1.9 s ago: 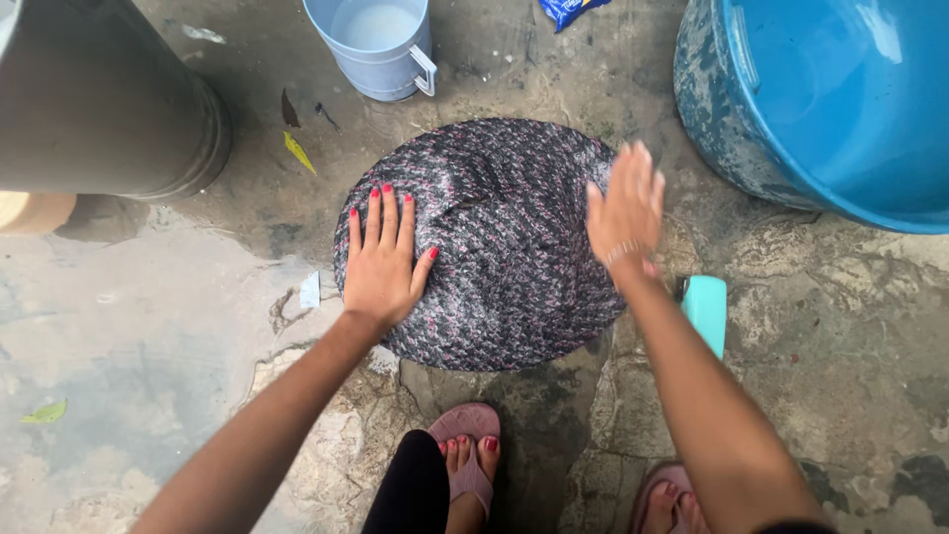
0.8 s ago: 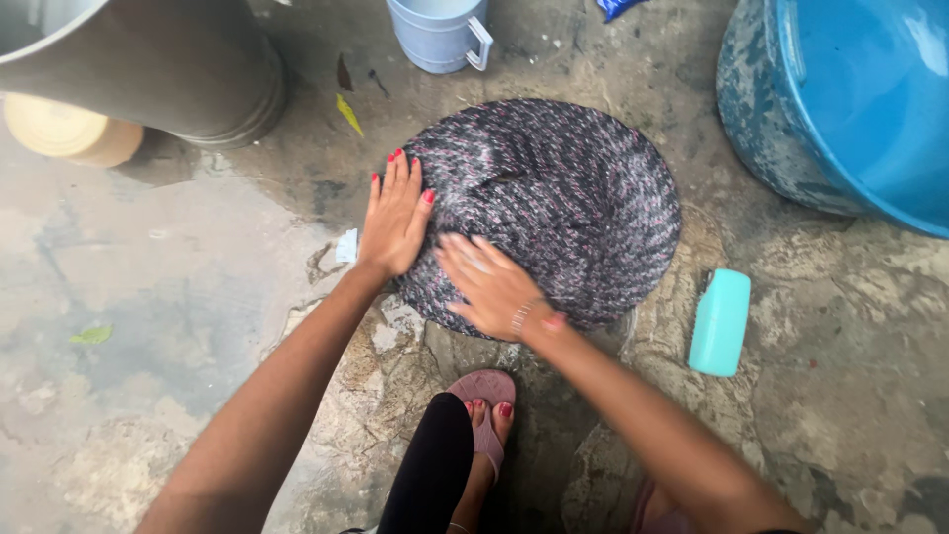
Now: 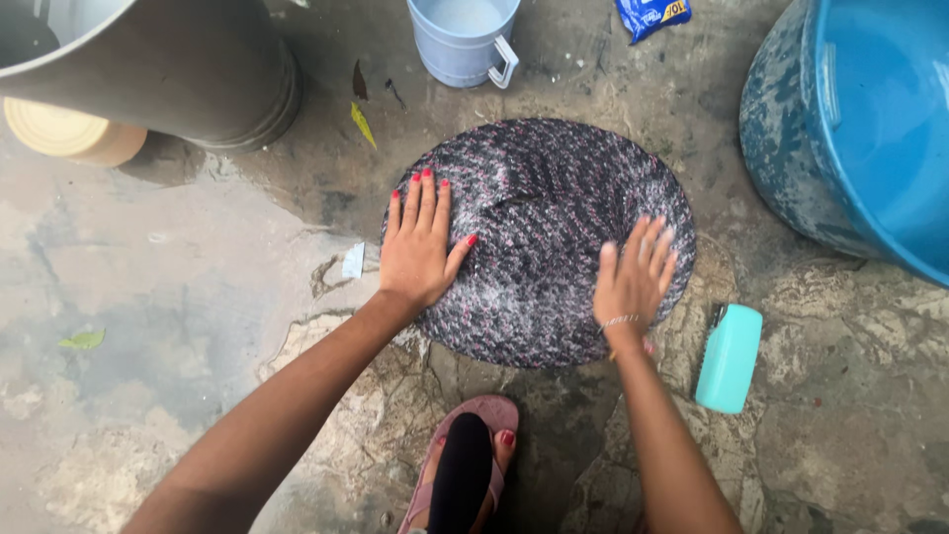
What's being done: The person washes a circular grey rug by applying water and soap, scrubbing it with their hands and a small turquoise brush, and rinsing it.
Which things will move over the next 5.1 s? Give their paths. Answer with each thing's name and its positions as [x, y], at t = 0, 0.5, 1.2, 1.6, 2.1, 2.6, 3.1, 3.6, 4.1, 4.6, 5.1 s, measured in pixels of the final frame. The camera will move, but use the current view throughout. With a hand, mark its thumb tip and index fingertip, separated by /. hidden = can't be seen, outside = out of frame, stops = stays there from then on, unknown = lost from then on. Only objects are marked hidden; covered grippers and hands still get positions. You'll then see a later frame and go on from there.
left hand: [474, 236]/[441, 179] [518, 194]/[510, 128] [481, 247]/[463, 190] [492, 242]/[462, 181] [506, 209]/[506, 149] [473, 229]/[458, 179] [436, 250]/[414, 195] [360, 212]/[358, 180] [386, 250]/[361, 208] [448, 261]/[429, 202] [406, 256]/[401, 198]
right hand: [610, 245]/[650, 216] [501, 168]/[518, 118] [617, 304]/[643, 264] [630, 200]/[660, 161] [614, 204]/[615, 155] [552, 358]/[554, 300] [462, 286]/[474, 227] [387, 237]/[393, 171] [535, 147]/[608, 133] [504, 138]/[578, 111] [401, 222]/[417, 158]

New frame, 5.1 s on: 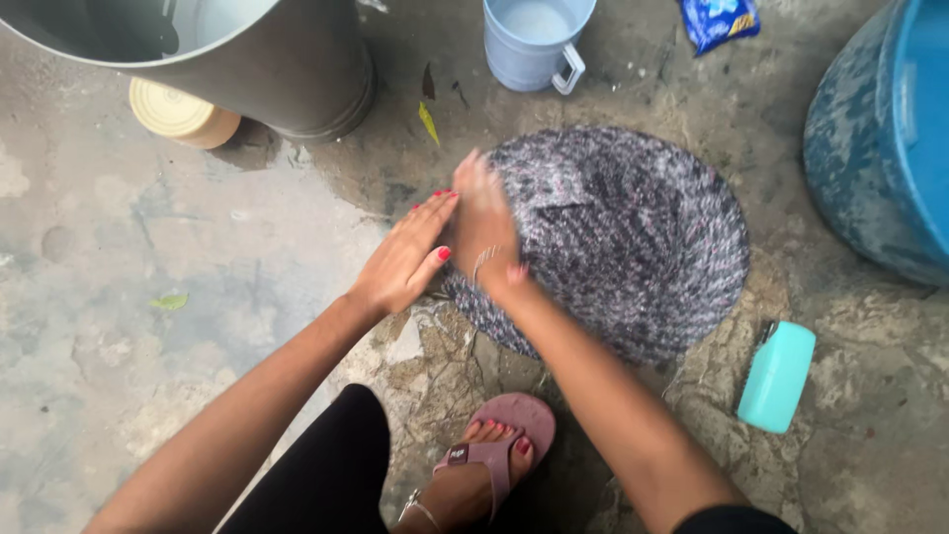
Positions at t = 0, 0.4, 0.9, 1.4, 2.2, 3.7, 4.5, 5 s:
left hand: [449, 248]/[451, 193] [399, 237]/[398, 190] [439, 222]/[433, 164] [473, 201]/[457, 149] [565, 236]/[562, 177] [564, 206]/[556, 144] [518, 250]/[520, 197] [623, 214]/[646, 163]
right hand: [448, 218]/[470, 158] [527, 153]/[593, 124] [498, 346]/[483, 289] [454, 295]/[463, 244] [674, 219]/[690, 179] [567, 191]/[580, 133] [643, 302]/[676, 253] [667, 188]/[674, 138]

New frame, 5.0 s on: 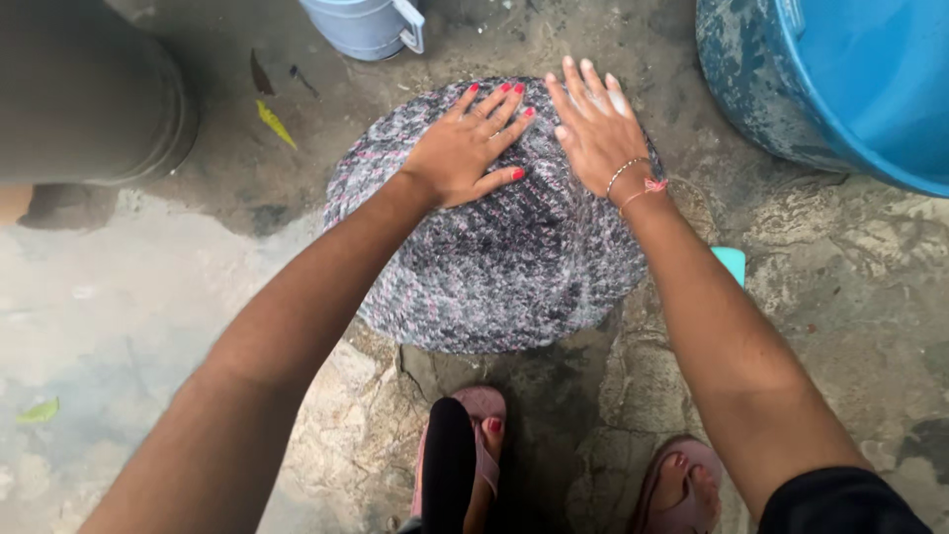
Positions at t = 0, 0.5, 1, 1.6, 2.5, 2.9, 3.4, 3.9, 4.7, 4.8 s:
left hand: [520, 174]/[528, 113] [477, 179]/[486, 118] [445, 246]/[400, 190] [519, 190]/[489, 119] [439, 216]/[415, 161] [428, 215]/[403, 163] [460, 158]/[440, 98] [533, 212]/[530, 148] [442, 176]/[423, 116] [444, 171]/[431, 107]
right hand: [559, 133]/[551, 77] [583, 165]/[585, 110] [556, 270]/[608, 229] [557, 167]/[587, 126] [533, 235]/[581, 191] [456, 237]/[493, 176] [462, 192]/[488, 121] [557, 250]/[597, 194] [450, 166]/[476, 111] [448, 157]/[472, 98]

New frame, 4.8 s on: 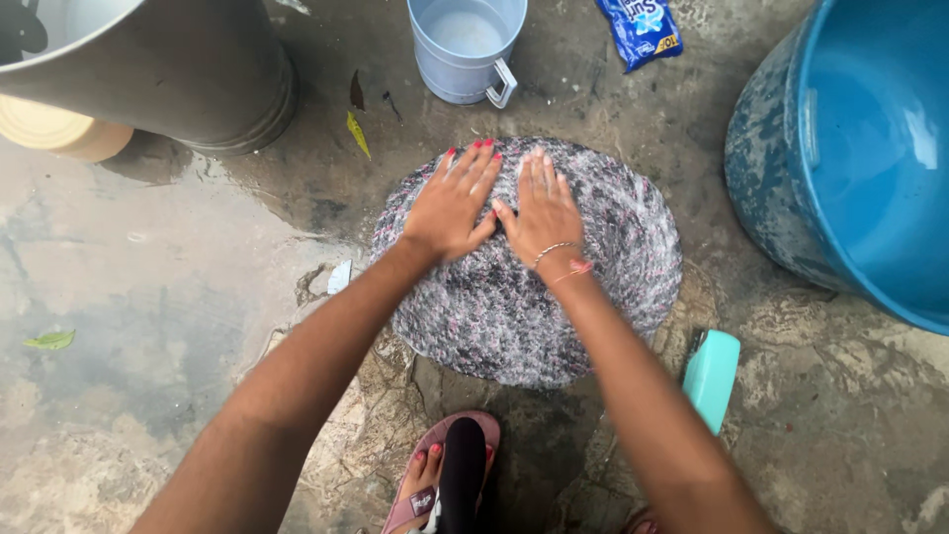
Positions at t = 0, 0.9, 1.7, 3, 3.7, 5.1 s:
left hand: [492, 213]/[492, 155] [453, 170]/[435, 139] [501, 250]/[474, 193] [469, 236]/[465, 183] [464, 202]/[465, 152] [398, 248]/[378, 189]
right hand: [496, 201]/[528, 155] [626, 185]/[663, 162] [591, 245]/[639, 206] [478, 186]/[533, 163] [483, 209]/[529, 161] [384, 308]/[385, 256]

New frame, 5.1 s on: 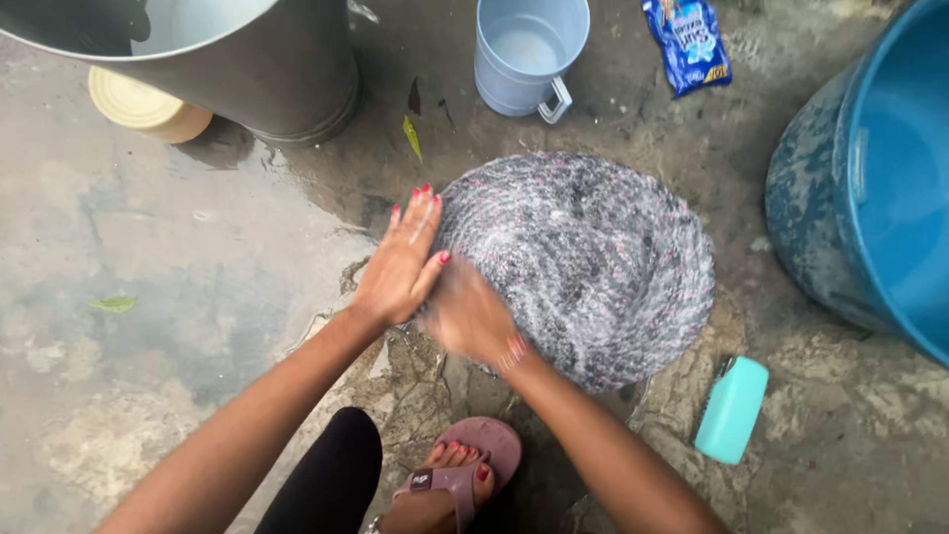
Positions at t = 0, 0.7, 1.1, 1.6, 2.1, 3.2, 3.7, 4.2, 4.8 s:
left hand: [444, 252]/[432, 195] [477, 255]/[452, 196] [523, 317]/[510, 252] [553, 325]/[583, 300] [520, 240]/[540, 214] [477, 280]/[467, 226] [482, 225]/[472, 174] [488, 210]/[492, 158] [487, 282]/[482, 224]
right hand: [421, 309]/[428, 259] [469, 195]/[492, 144] [518, 301]/[541, 250] [551, 332]/[580, 283] [507, 254]/[553, 211] [490, 289]/[521, 241] [489, 189]/[520, 145] [500, 184]/[519, 137] [492, 253]/[503, 205]

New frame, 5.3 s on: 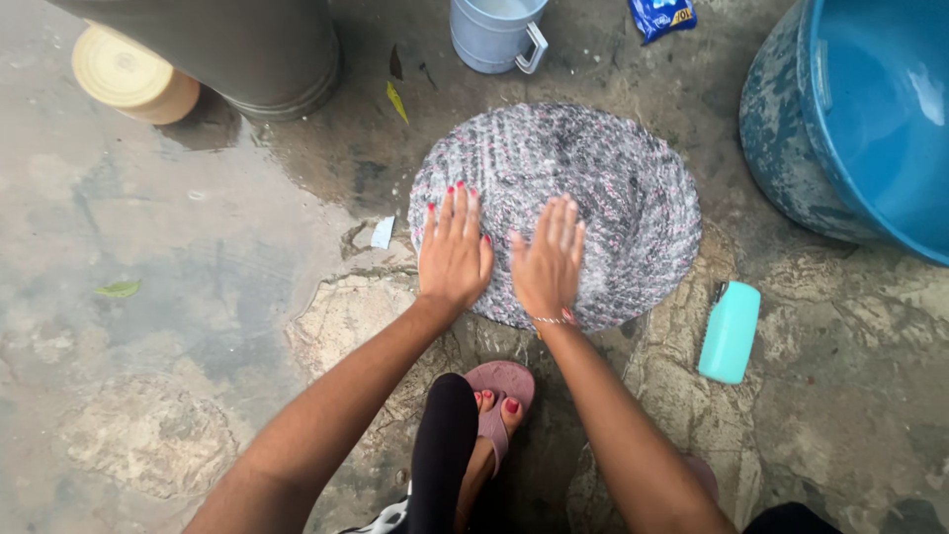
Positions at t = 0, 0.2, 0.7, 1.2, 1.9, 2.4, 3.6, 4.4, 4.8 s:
left hand: [485, 239]/[470, 192] [489, 221]/[470, 176] [507, 200]/[490, 162] [531, 210]/[526, 201] [494, 210]/[484, 160] [438, 270]/[464, 196] [466, 281]/[481, 177] [488, 197]/[470, 147] [491, 191]/[497, 138]
right hand: [521, 236]/[556, 199] [503, 211]/[548, 175] [502, 191]/[549, 153] [506, 202]/[554, 154] [500, 246]/[530, 182] [648, 317]/[621, 251] [472, 252]/[503, 199] [485, 165]/[498, 114] [499, 233]/[507, 185]

